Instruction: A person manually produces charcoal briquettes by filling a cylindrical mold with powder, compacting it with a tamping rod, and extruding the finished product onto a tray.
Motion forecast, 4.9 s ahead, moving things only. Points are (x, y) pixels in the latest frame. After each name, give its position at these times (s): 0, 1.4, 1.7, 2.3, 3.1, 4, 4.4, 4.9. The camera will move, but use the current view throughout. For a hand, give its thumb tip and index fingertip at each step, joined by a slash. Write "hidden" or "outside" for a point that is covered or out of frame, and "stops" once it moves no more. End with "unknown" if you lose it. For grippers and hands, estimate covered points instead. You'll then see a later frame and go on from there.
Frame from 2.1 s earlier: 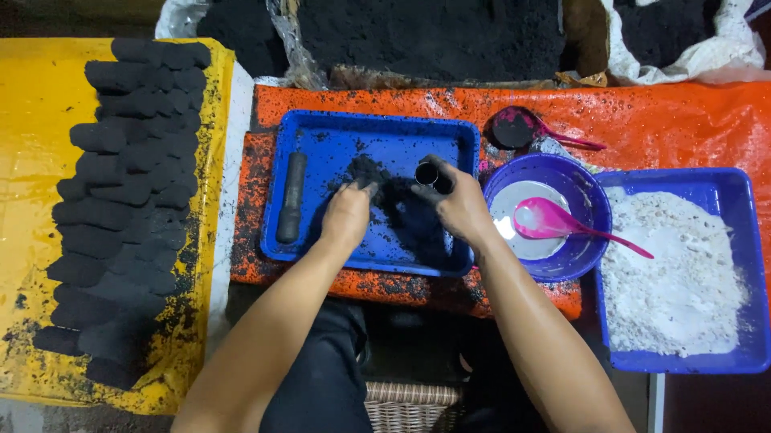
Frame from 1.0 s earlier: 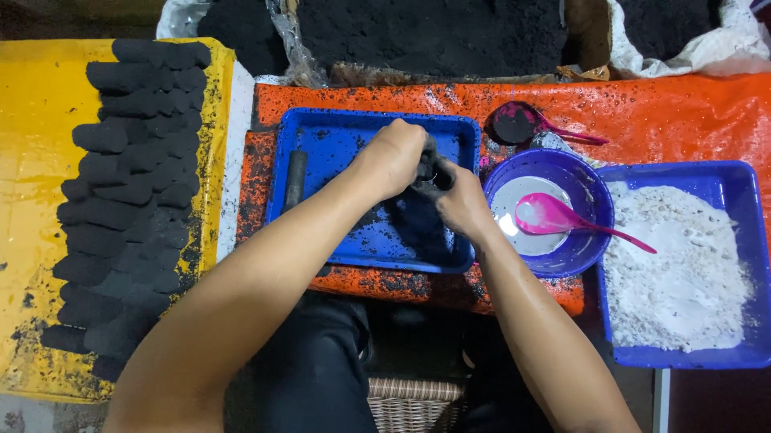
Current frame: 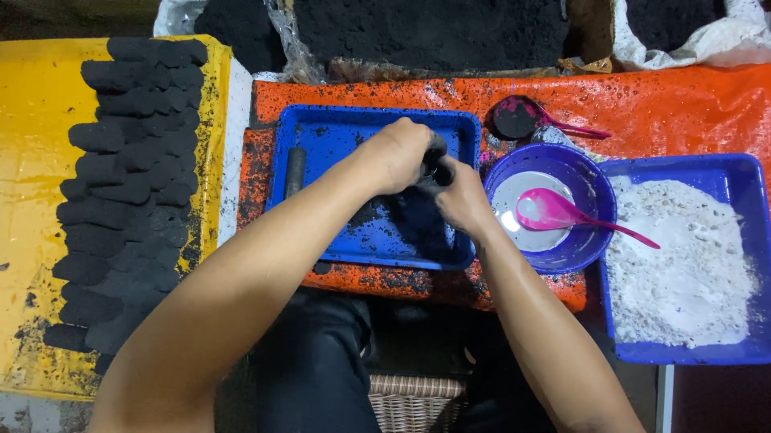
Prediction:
left hand: (418, 161)/(422, 160) (351, 176)/(359, 171) (381, 162)/(386, 160) (406, 160)/(401, 167) (408, 157)/(424, 149) (415, 163)/(428, 155) (426, 154)/(439, 147) (391, 232)/(342, 177)
right hand: (413, 182)/(421, 167) (414, 182)/(424, 152) (411, 181)/(421, 152) (411, 184)/(420, 160) (413, 182)/(420, 163) (421, 182)/(426, 162) (418, 182)/(427, 154) (411, 181)/(424, 146)

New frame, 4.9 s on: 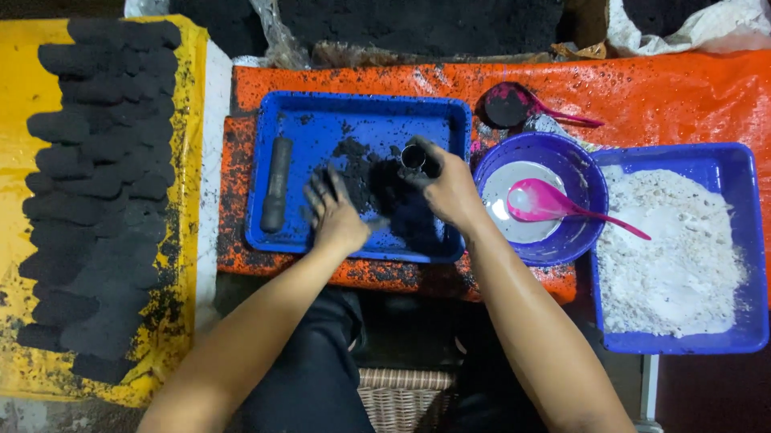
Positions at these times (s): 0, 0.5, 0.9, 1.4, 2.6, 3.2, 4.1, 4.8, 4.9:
left hand: (380, 226)/(329, 169) (346, 201)/(350, 194) (335, 196)/(338, 191) (339, 169)/(346, 165) (384, 182)/(399, 119) (357, 193)/(370, 179) (350, 170)/(357, 166) (395, 154)/(406, 152) (395, 152)/(407, 149)
right hand: (401, 173)/(414, 136) (402, 175)/(414, 138) (402, 174)/(415, 139) (403, 176)/(414, 139) (400, 174)/(413, 143) (397, 172)/(414, 137) (398, 173)/(413, 138) (398, 174)/(402, 157) (400, 173)/(402, 157)

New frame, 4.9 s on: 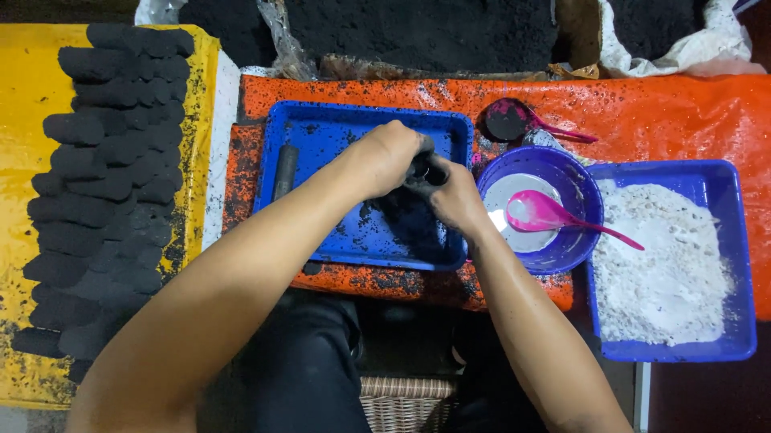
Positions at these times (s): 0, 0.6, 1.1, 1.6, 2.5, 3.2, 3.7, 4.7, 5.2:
left hand: (404, 161)/(414, 158) (412, 185)/(427, 139) (387, 194)/(348, 135) (393, 208)/(371, 150) (359, 196)/(363, 190) (391, 152)/(388, 159) (404, 152)/(400, 160) (400, 156)/(401, 161) (386, 239)/(342, 184)
right hand: (406, 181)/(409, 166) (407, 186)/(417, 158) (405, 181)/(424, 150) (402, 178)/(420, 146) (405, 179)/(422, 149) (402, 182)/(415, 152) (401, 182)/(415, 156) (401, 182)/(412, 160) (406, 181)/(422, 147)

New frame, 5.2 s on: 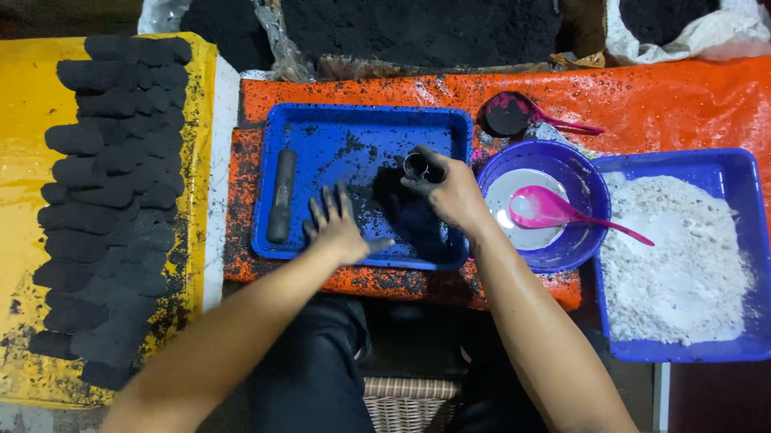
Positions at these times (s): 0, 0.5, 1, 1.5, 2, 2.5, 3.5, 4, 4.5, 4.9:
left hand: (385, 240)/(340, 186) (395, 207)/(396, 176) (371, 211)/(377, 182) (390, 214)/(385, 177) (359, 221)/(376, 203) (377, 191)/(377, 185) (388, 155)/(383, 170) (395, 158)/(393, 169) (395, 151)/(395, 158) (400, 154)/(399, 161)
right hand: (403, 182)/(419, 147) (403, 181)/(417, 147) (405, 180)/(421, 145) (397, 184)/(413, 151) (399, 182)/(415, 149) (399, 185)/(414, 151) (406, 184)/(412, 153) (401, 184)/(403, 160) (396, 182)/(400, 155) (400, 181)/(403, 163)

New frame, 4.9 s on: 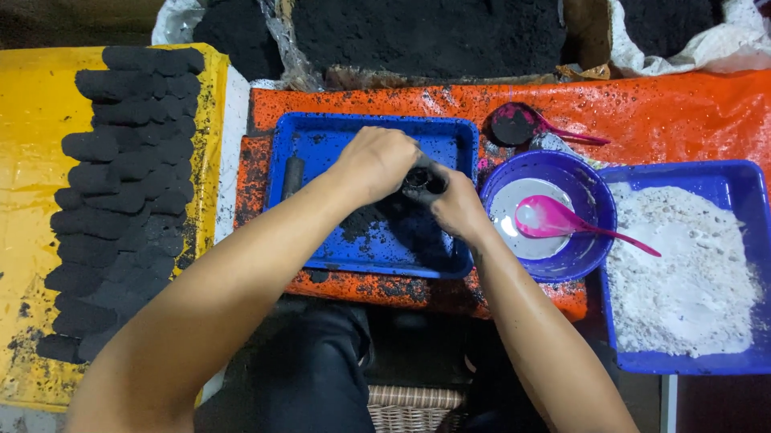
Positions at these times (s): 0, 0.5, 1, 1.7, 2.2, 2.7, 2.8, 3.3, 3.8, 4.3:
left hand: (404, 163)/(403, 170) (373, 238)/(360, 172) (395, 216)/(404, 178) (352, 220)/(364, 208) (378, 173)/(385, 165) (404, 172)/(402, 166) (405, 168)/(402, 165) (402, 161)/(426, 140) (387, 229)/(358, 169) (370, 210)/(379, 196)
right hand: (404, 190)/(407, 172) (403, 193)/(418, 159) (401, 189)/(413, 158) (401, 190)/(415, 158) (407, 191)/(412, 160) (403, 191)/(405, 164) (404, 193)/(407, 166) (408, 191)/(417, 156) stops

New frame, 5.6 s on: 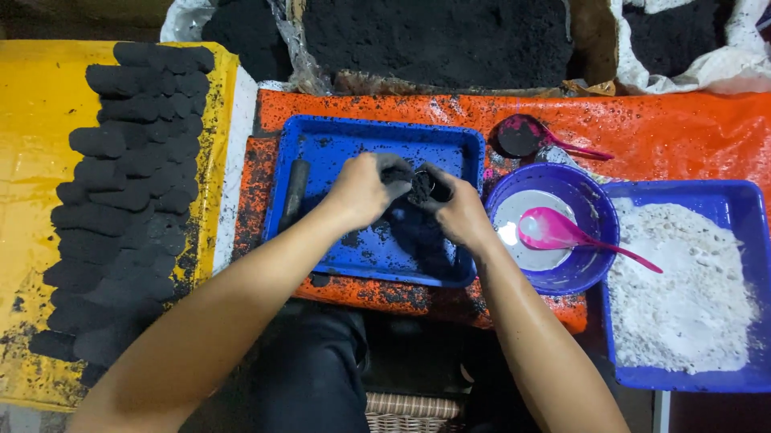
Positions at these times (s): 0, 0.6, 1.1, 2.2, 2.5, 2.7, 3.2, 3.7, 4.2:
cylindrical metal mold: (425, 185) (426, 189) (424, 187) (417, 192) (422, 197) (420, 193) (414, 191) (409, 192) (417, 189)
left hand: (407, 183)/(411, 174) (421, 171)/(427, 162) (420, 174)/(420, 159) (420, 207)/(419, 194) (418, 216)/(419, 193) (398, 212)/(406, 198) (402, 204)/(408, 201) (390, 203)/(397, 196) (402, 207)/(404, 196)
right hand: (419, 203)/(424, 164) (417, 201)/(418, 167) (414, 199)/(418, 169) (406, 188)/(411, 176) (430, 190)/(432, 176) (433, 186)/(444, 167) (433, 187)/(436, 179) (440, 210)/(431, 179) (381, 277)/(381, 246)

